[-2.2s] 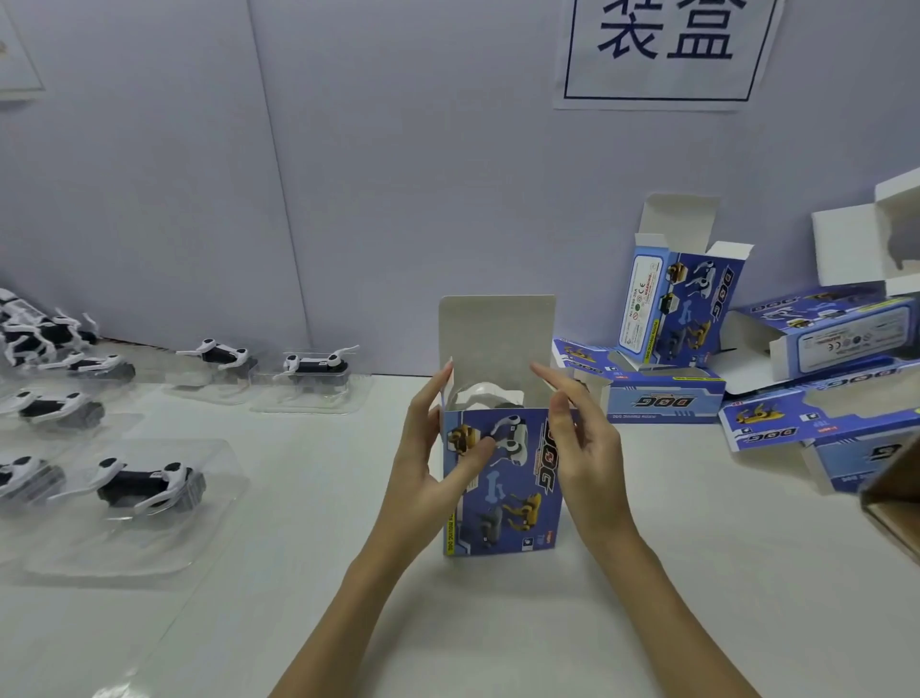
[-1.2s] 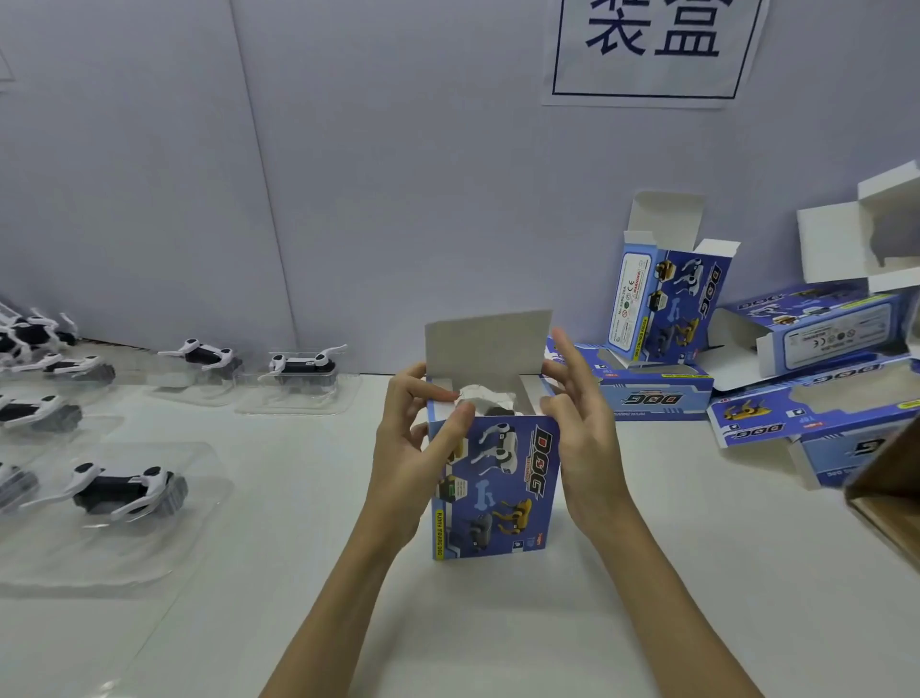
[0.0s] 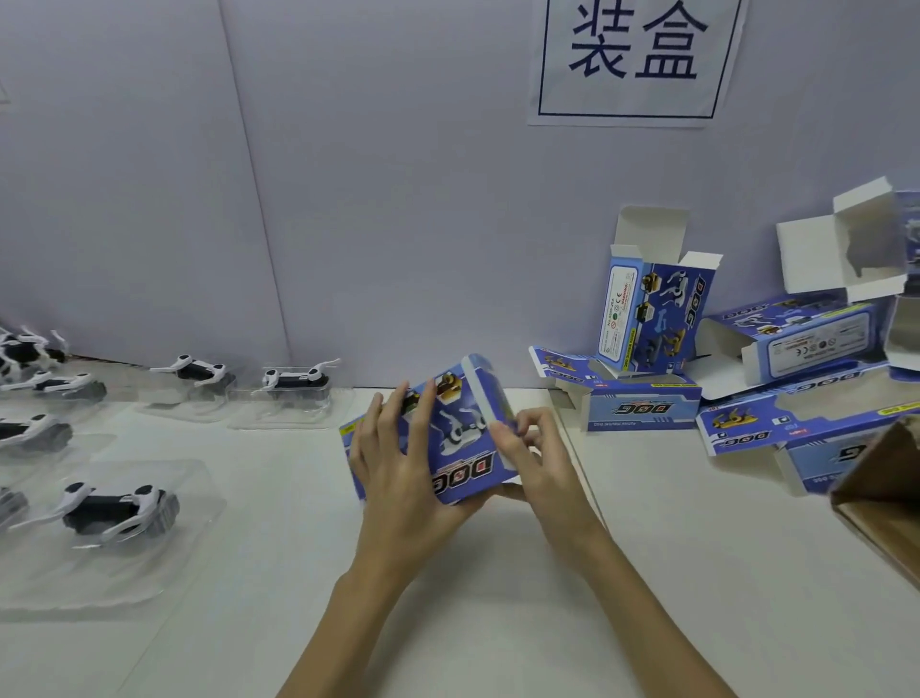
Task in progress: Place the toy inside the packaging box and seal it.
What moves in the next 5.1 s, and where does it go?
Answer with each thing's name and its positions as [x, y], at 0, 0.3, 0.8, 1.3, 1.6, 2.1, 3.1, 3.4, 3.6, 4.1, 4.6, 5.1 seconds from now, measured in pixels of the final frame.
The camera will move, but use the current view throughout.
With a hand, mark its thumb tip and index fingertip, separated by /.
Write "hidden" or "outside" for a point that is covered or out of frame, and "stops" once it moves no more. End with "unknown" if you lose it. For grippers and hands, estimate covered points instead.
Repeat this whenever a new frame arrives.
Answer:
blue DOG toy box: [431, 435] [421, 453] [428, 457] [429, 459] [428, 460] [429, 454] [427, 456] [423, 442] [419, 439] [403, 447] [398, 444] [409, 435]
left hand: [502, 480]/[429, 387] [482, 493]/[437, 394] [489, 503]/[445, 402] [490, 502]/[447, 402] [492, 501]/[447, 402] [497, 494]/[447, 396] [502, 487]/[446, 398] [492, 480]/[432, 387] [489, 478]/[431, 385] [486, 472]/[462, 403] [470, 468]/[436, 405] [472, 478]/[408, 383]
right hand: [492, 425]/[510, 432] [491, 424]/[505, 388] [507, 420]/[507, 377] [505, 424]/[506, 380] [503, 424]/[504, 380] [505, 430]/[503, 375] [508, 419]/[495, 380] [511, 425]/[502, 388] [498, 429]/[492, 391] [474, 445]/[475, 393] [435, 466]/[456, 387] [455, 445]/[473, 382]

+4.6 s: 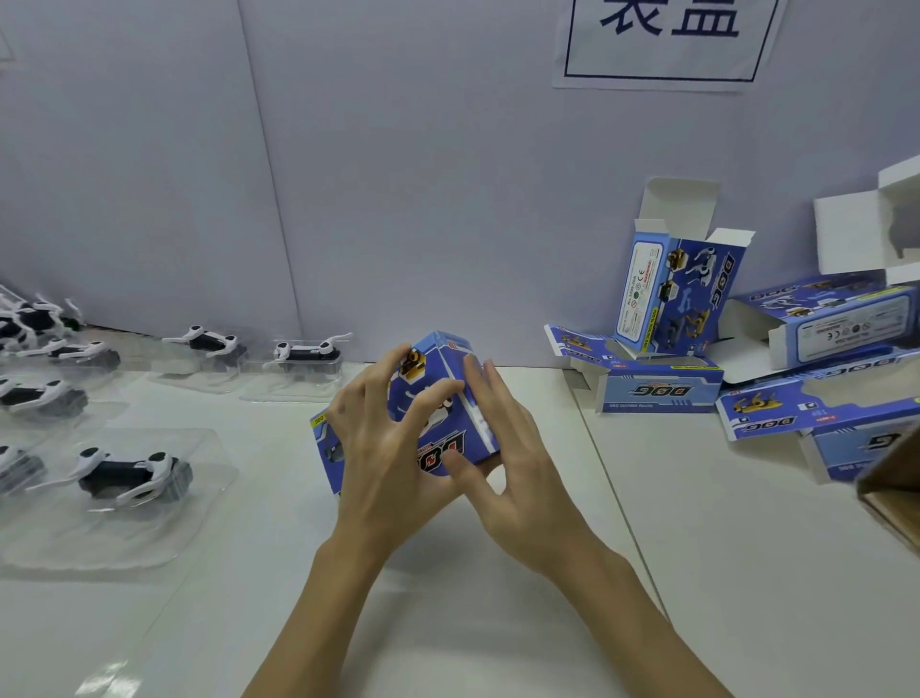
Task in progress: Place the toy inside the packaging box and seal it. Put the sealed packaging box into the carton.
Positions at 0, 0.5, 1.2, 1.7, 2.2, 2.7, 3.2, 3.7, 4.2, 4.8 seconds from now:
blue DOG toy box: [413, 417] [423, 409] [435, 411] [436, 419] [489, 424] [478, 428] [467, 405] [794, 293] hidden hidden
blue DOG toy box: [648, 381] [648, 381] [648, 381] [648, 381] [648, 381] [648, 381] [648, 381] [648, 381] [648, 381] [629, 366]
left hand: [486, 444]/[452, 379] [488, 455]/[423, 355] [488, 457]/[437, 365] [406, 396]/[363, 388] [456, 410]/[442, 380] [446, 405]/[434, 386] [447, 411]/[425, 382] [404, 400]/[420, 401] [453, 430]/[439, 396] [479, 461]/[473, 424]
right hand: [451, 441]/[474, 360] [471, 420]/[490, 357] [486, 419]/[507, 362] [482, 449]/[523, 362] [556, 383]/[539, 394] [542, 392]/[539, 380] [532, 399]/[518, 435] [781, 340]/[732, 353] [584, 425]/[581, 420] [589, 371]/[584, 355]

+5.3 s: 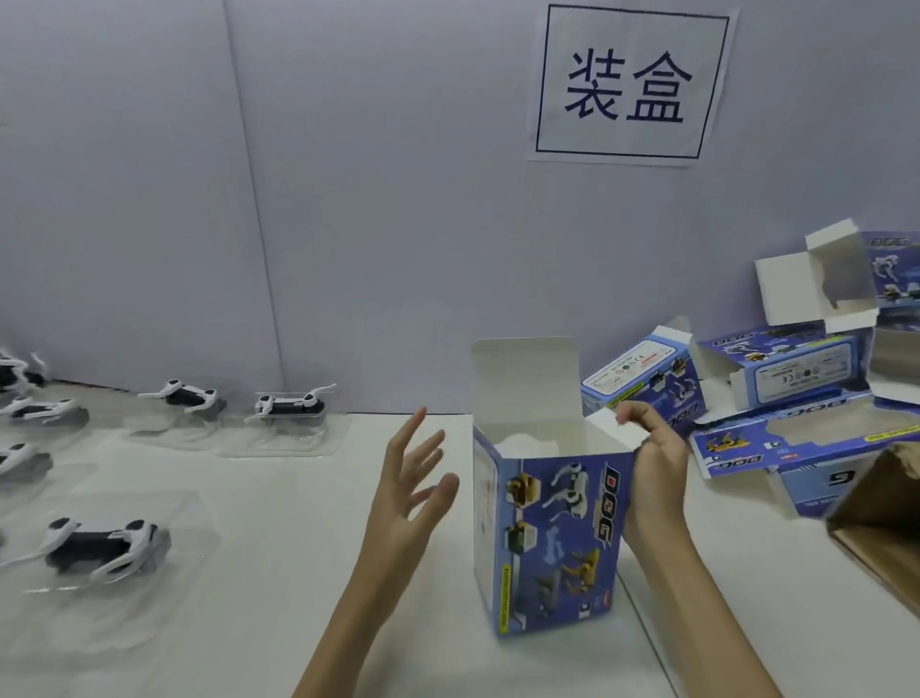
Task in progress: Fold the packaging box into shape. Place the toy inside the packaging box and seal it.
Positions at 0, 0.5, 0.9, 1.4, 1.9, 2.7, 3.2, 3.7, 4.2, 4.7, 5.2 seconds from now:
blue DOG toy box: [551, 525] [493, 510] [496, 526] [499, 518] [486, 526] hidden hidden [425, 475] [404, 457] [422, 457] [415, 452]
robot dog toy in clear tray: [101, 550] [101, 550] [101, 550] [101, 550] [101, 550] [101, 550] [106, 546] [432, 364] [554, 440] [492, 497] [450, 495]
left hand: [459, 480]/[424, 412] [463, 477]/[421, 402] [473, 469]/[462, 460] [483, 483]/[456, 436] [470, 482]/[462, 442] unknown
right hand: [618, 436]/[613, 421] [516, 440]/[527, 394] [533, 426]/[520, 434] [566, 425]/[534, 424] [553, 429]/[521, 405] [343, 513]/[333, 508] [129, 549]/[156, 521] [447, 379]/[463, 375] [547, 450]/[536, 446] [510, 457]/[489, 458] [468, 466]/[501, 418]

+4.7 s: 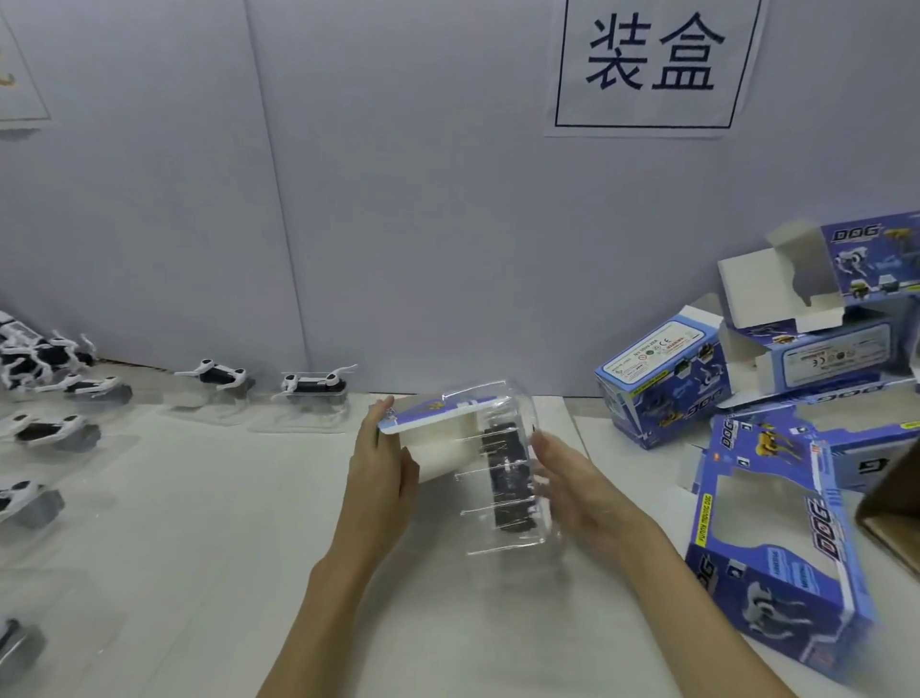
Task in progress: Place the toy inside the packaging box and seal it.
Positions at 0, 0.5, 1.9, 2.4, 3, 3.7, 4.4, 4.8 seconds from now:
blue DOG toy box: [436, 432] [427, 426] [441, 429] [449, 434] [454, 444] [464, 451] [482, 450] [492, 482]
robot dog toy in clear tray: [503, 472] [461, 469] [516, 481] [532, 490] [515, 484] [476, 470] [480, 413] [485, 413]
left hand: [392, 459]/[398, 413] [419, 445]/[413, 404] [424, 482]/[433, 425] [438, 501]/[460, 460] [497, 509]/[502, 451] [444, 472]/[458, 423] [467, 454]/[421, 392] [456, 441]/[438, 384]
right hand: [522, 434]/[503, 436] [480, 441]/[515, 397] [516, 483]/[529, 434] [524, 481]/[541, 435] [568, 443]/[569, 417] [505, 472]/[509, 442] [535, 414]/[534, 372] [546, 400]/[518, 383]

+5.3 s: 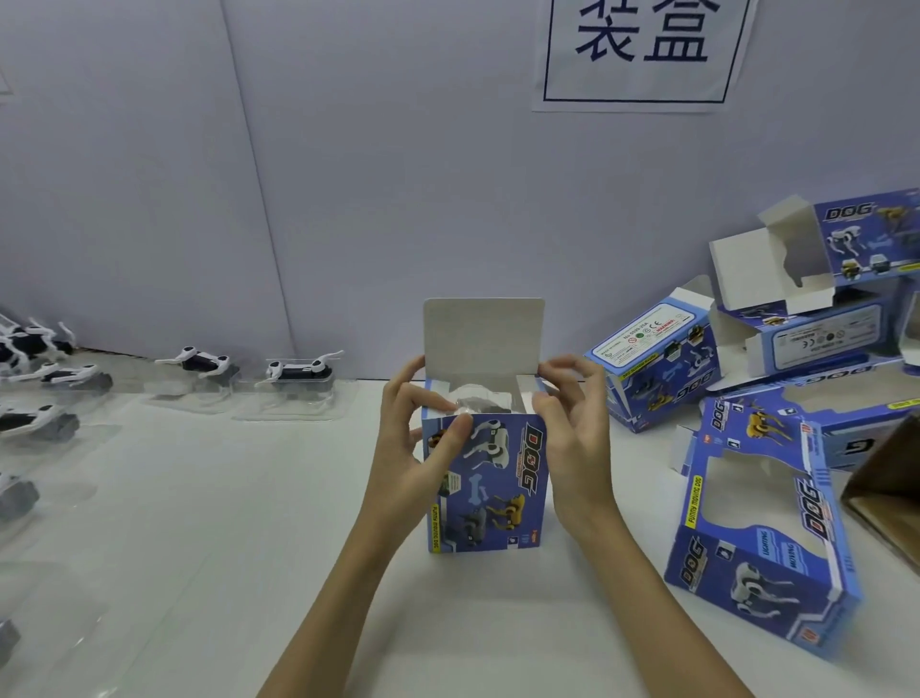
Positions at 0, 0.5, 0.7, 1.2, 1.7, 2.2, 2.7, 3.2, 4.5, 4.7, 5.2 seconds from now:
blue DOG toy box: [484, 472] [480, 467] [471, 449] [427, 440] [425, 440] [425, 440] [420, 438] [416, 431] stops
left hand: [465, 412]/[453, 402] [457, 417]/[426, 370] [485, 445]/[411, 376] [489, 490]/[433, 370] [504, 475]/[445, 375] [501, 476]/[470, 406] [492, 468]/[465, 388] [486, 460]/[436, 378] [478, 456]/[427, 380] stops
right hand: [537, 393]/[542, 359] [505, 398]/[506, 378] [499, 399]/[507, 373] [497, 407]/[505, 395] [488, 416]/[477, 362] [486, 423]/[473, 371] [479, 419]/[466, 371] [475, 422]/[469, 374] [455, 439]/[460, 374] stops

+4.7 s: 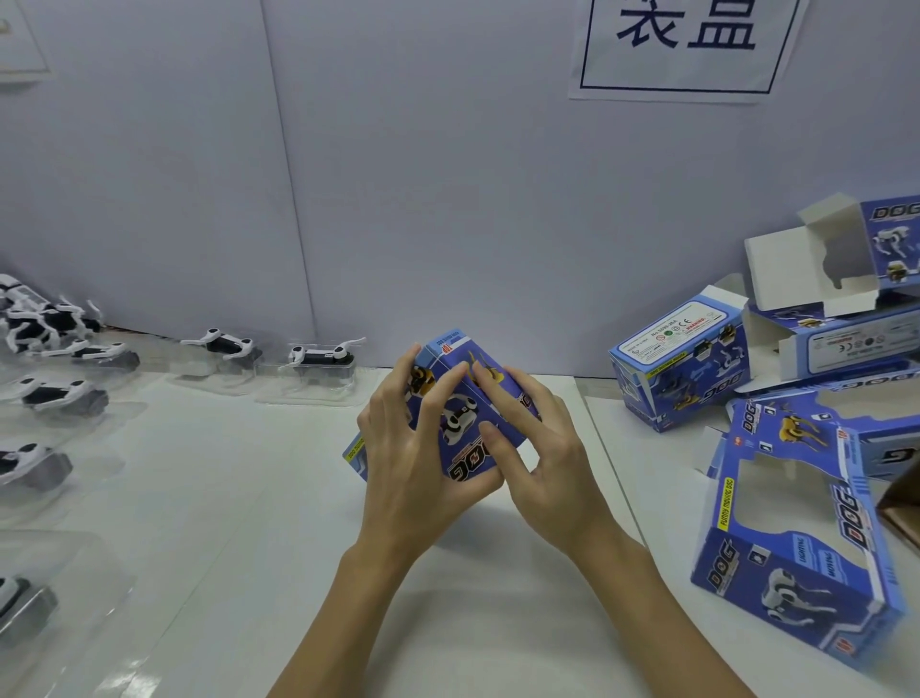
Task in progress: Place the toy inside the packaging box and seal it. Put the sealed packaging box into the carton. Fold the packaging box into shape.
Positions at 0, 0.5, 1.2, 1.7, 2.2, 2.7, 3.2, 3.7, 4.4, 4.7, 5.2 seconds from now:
blue DOG toy box: [438, 417] [440, 416] [467, 420] [480, 422] [472, 420] [792, 265] hidden hidden hidden hidden hidden
robot dog toy in clear tray: hidden hidden hidden [481, 413] [478, 413] [793, 256] hidden hidden hidden hidden hidden
blue DOG toy box: [795, 531] [795, 531] [795, 531] [795, 531] [795, 531] [795, 531] [795, 531] [834, 526] [769, 485] [547, 421] [505, 455]
left hand: [501, 447]/[454, 364] [500, 449]/[454, 365] [458, 426]/[395, 389] [431, 394]/[429, 381] [431, 402]/[430, 392] [358, 386]/[388, 394] [376, 392]/[411, 411] [392, 394]/[423, 417] [396, 398]/[429, 421] [446, 400]/[451, 401] [441, 415]/[422, 403]
right hand: [487, 427]/[487, 365] [486, 426]/[486, 365] [499, 476]/[540, 366] [560, 388]/[551, 369] [549, 393]/[546, 377] [754, 332]/[747, 355] [653, 483]/[673, 411] [653, 433]/[657, 428] [677, 467]/[639, 433] [518, 473]/[456, 446] [533, 404]/[547, 381]

